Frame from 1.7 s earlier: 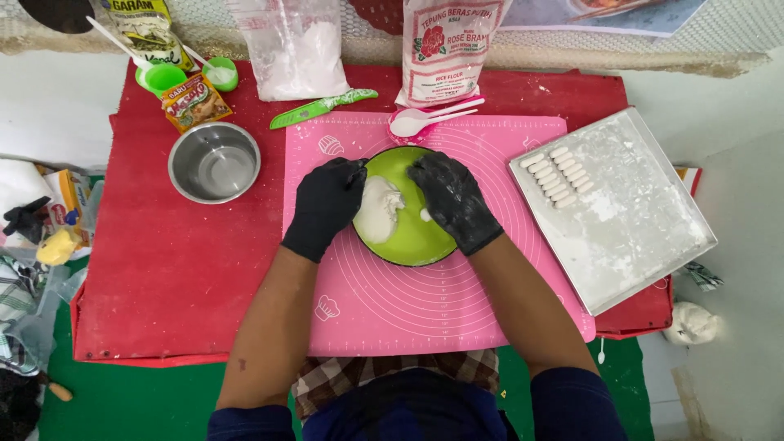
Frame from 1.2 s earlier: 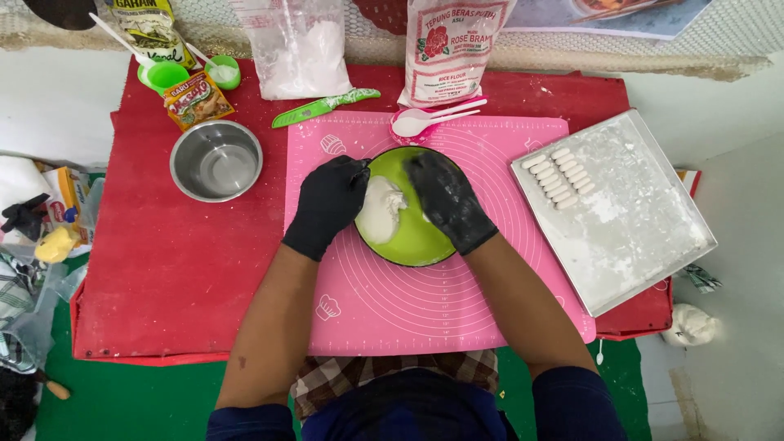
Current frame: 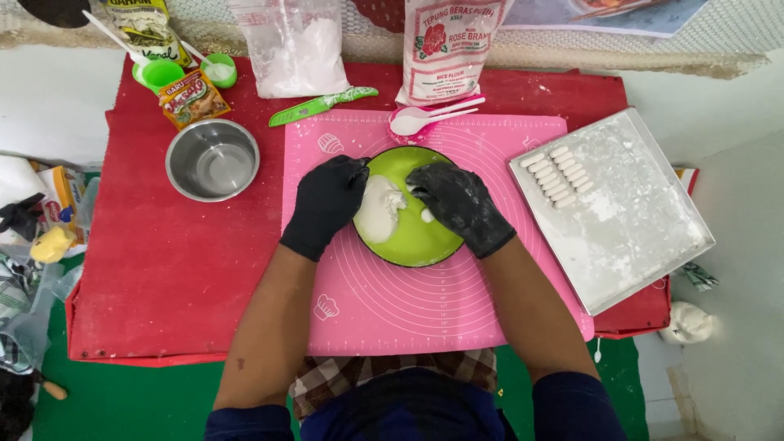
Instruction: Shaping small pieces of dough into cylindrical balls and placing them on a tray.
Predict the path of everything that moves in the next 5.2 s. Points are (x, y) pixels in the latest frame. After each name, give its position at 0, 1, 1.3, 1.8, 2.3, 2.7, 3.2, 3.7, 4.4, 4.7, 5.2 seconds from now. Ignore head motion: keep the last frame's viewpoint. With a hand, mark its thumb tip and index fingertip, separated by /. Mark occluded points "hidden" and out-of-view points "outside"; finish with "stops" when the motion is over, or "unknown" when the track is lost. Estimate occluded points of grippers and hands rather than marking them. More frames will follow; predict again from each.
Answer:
small white dough piece: (426, 216) (426, 216) (426, 216) (426, 216) (426, 216) (426, 216) (427, 215) (428, 209) (427, 199) (424, 187) (450, 165)
right hand: (420, 193)/(414, 181) (411, 200)/(407, 187) (418, 195)/(414, 176) (407, 199)/(404, 183) (413, 194)/(402, 185) (415, 187)/(414, 172) (422, 218)/(425, 195) (426, 215)/(428, 192) (416, 208)/(425, 186) (425, 193)/(413, 175) (423, 186)/(415, 172)

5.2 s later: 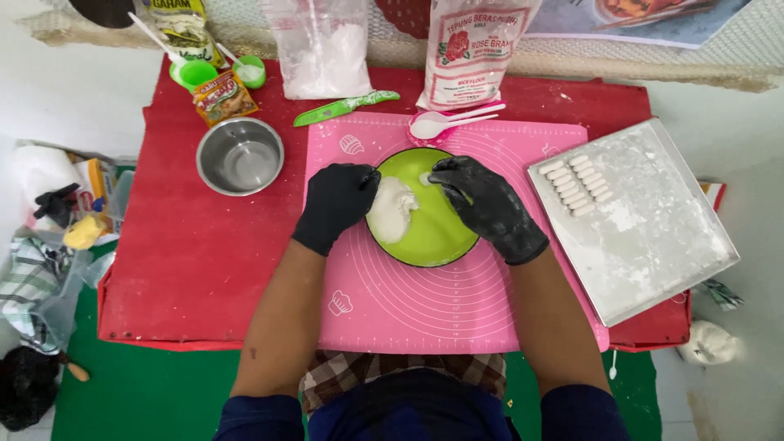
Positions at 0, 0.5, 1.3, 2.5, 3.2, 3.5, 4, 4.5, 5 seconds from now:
lime green plate: (424, 207) (384, 188) (211, 274) (208, 265) stops
large white dough lump: (391, 209) (352, 197) (197, 300) (195, 290) stops
small white dough ball: (425, 179) (389, 158) (201, 247) (197, 238) stops
small white dough piece: (466, 169) (498, 142) (455, 168) (426, 185) (422, 188) (425, 192) (425, 191) (420, 190) (417, 188)
left hand: (376, 181)/(372, 173) (330, 166)/(326, 167) (141, 300)/(147, 325) (426, 190)/(427, 178) (425, 194)/(423, 180) (418, 188)/(419, 183) (418, 192)/(420, 184) (427, 205)/(425, 177) (419, 196)/(421, 184)
right hand: (439, 189)/(432, 175) (499, 142)/(496, 120) (453, 174)/(449, 160) (425, 195)/(431, 166) (426, 194)/(426, 178) (421, 196)/(422, 179) (423, 196)/(426, 179) (428, 191)/(426, 178) (427, 198)/(422, 186)

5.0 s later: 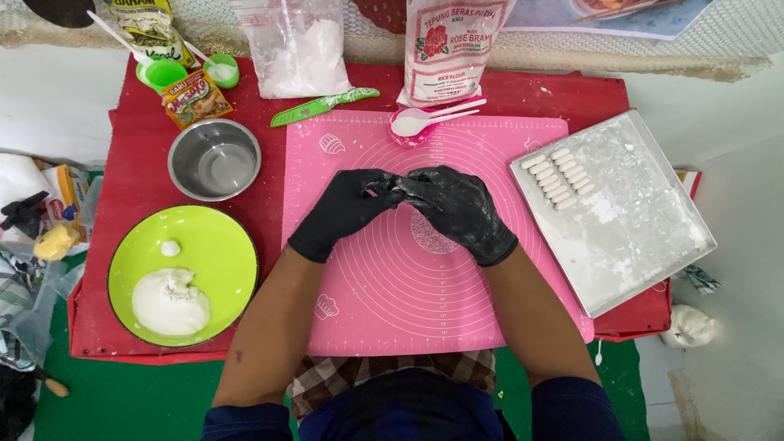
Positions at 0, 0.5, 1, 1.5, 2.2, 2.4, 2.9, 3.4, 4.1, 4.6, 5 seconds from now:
small white dough piece: (398, 187) (398, 189) (395, 173) (392, 168) (404, 190) (409, 198) hidden hidden hidden hidden hidden
small round dough piece: hidden hidden (434, 173) (456, 166) stops
left hand: (401, 196)/(402, 183) (404, 194)/(404, 186) (400, 176)/(404, 168) (396, 170)/(390, 147) (408, 187)/(406, 162) (401, 198)/(401, 158) (371, 165)/(367, 138) (372, 167)/(368, 146) stops
right hand: (409, 198)/(403, 185) (407, 202)/(405, 187) (422, 173)/(424, 161) (461, 165)/(457, 160) (404, 200)/(404, 170) (399, 209)/(400, 186) (407, 190)/(404, 178) (396, 214)/(387, 206) (401, 203)/(397, 193) (408, 198)/(401, 184) (402, 208)/(398, 191)

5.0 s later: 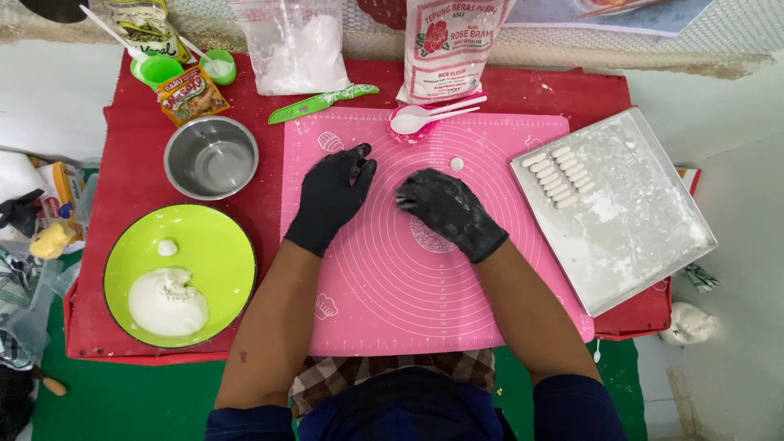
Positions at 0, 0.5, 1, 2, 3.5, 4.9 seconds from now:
left hand: (373, 165)/(367, 148) (372, 165)/(367, 148) (372, 163)/(367, 147) (371, 165)/(367, 149) (371, 163)/(367, 147) (394, 183)/(394, 174)
right hand: (402, 206)/(398, 189) (397, 199)/(389, 183) (397, 202)/(390, 192) (408, 199)/(406, 182) (411, 193)/(412, 179) (397, 198)/(396, 178)

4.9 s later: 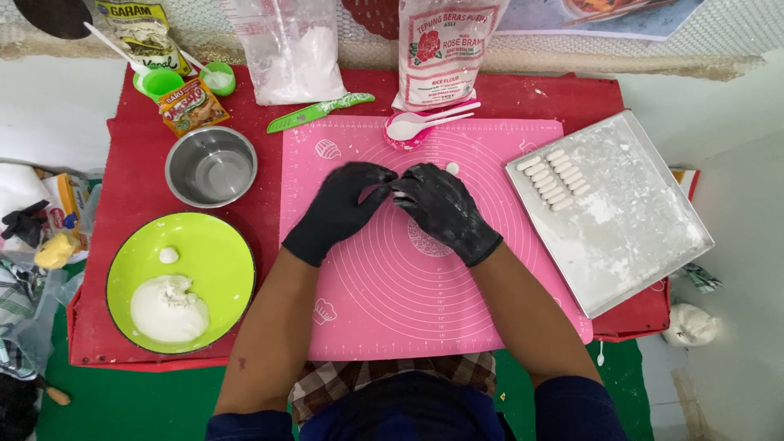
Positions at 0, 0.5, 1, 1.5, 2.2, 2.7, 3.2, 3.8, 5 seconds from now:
left hand: (390, 189)/(390, 180) (397, 198)/(399, 195) (396, 198)/(395, 193) (401, 216)/(403, 199) (399, 194)/(399, 186) (399, 200)/(397, 186) (403, 201)/(400, 186) (398, 193)/(397, 183) (405, 206)/(402, 190)

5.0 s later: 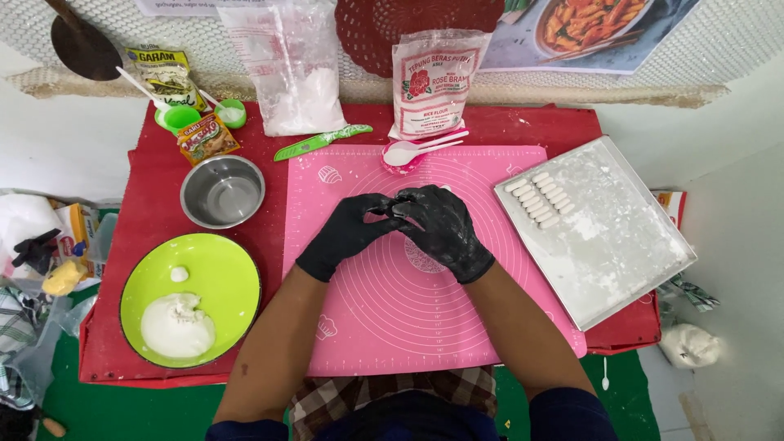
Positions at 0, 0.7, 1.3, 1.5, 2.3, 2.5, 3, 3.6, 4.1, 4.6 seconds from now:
small white dough piece: hidden hidden (395, 218) (402, 212) (404, 213) (405, 214) (407, 211) (410, 208) (401, 225) hidden
left hand: (401, 225)/(398, 210) (377, 188)/(379, 185) (389, 200)/(390, 191) (393, 206)/(396, 200) (400, 220)/(396, 208) (389, 203)/(395, 204) (399, 219)/(395, 207) (386, 198)/(391, 195) (374, 187)/(375, 188) (381, 195)/(377, 191)

